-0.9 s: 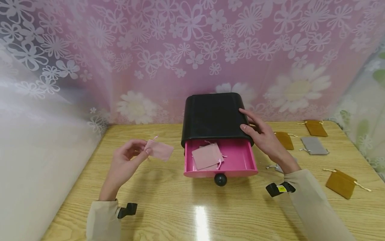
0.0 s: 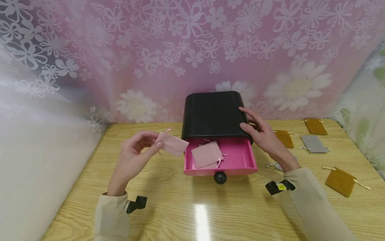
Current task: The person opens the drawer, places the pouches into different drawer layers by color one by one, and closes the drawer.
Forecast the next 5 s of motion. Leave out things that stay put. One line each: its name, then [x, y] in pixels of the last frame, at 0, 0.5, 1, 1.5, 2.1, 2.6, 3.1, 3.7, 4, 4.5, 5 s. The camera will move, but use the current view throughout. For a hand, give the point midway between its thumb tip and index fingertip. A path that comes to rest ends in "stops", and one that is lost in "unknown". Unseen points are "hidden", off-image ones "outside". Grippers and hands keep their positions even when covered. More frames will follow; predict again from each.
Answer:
pink drawstring pouch: [173, 144] [185, 143] [198, 145] [213, 149] [215, 154] stops
left hand: [165, 141] [178, 139] [192, 140] [205, 143] [211, 150] [210, 149] [209, 150] [205, 150] [208, 156] [218, 173] [219, 177]

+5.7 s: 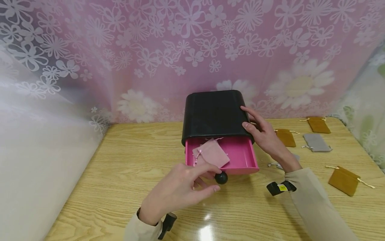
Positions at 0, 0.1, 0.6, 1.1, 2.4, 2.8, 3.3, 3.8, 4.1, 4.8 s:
pink drawer with black knob: [221, 157] [221, 157] [220, 155] [219, 154] [219, 147] [219, 142] [218, 141] [218, 138] stops
left hand: [223, 182] [224, 183] [224, 180] [223, 173] [224, 155] [222, 150] [222, 148] [222, 144] [222, 143] [208, 139]

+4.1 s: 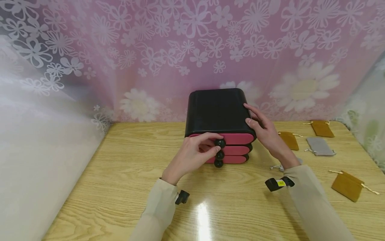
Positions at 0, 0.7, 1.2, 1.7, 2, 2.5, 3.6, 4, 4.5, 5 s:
pink drawer with black knob: [221, 151] [221, 151] [221, 151] [221, 151] [221, 151] [221, 151] [219, 150] [220, 154] [220, 157] [221, 160]
left hand: [225, 145] [211, 140] [201, 128] [204, 125] stops
right hand: [250, 112] [253, 114] [260, 130] [257, 146] [248, 153] [230, 159] [223, 157] [224, 163] [225, 172] [226, 180]

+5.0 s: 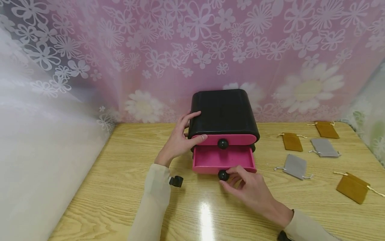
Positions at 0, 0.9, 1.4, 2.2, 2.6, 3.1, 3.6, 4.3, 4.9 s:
right hand: [229, 181] [231, 187] [252, 178] [275, 163] [284, 159] [296, 159] [303, 160] [302, 163] [301, 165]

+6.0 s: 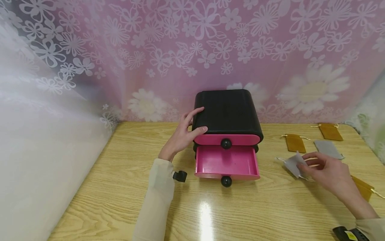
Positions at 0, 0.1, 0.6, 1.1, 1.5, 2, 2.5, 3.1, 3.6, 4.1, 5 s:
gray drawstring pouch: [296, 165] [295, 164] [287, 160] [277, 158] [264, 157] [249, 157] [239, 158] [239, 160] [233, 163] stops
right hand: [302, 161] [301, 160] [296, 157] [287, 154] [273, 153] [258, 153] [247, 155] [246, 160] [252, 156] [268, 153] [299, 149]

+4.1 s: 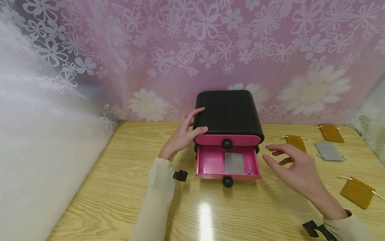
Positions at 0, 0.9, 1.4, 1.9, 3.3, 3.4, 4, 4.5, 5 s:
right hand: [269, 153] [300, 149] [317, 147] [330, 143] [339, 156] [340, 156] [339, 157] [338, 156] [335, 156]

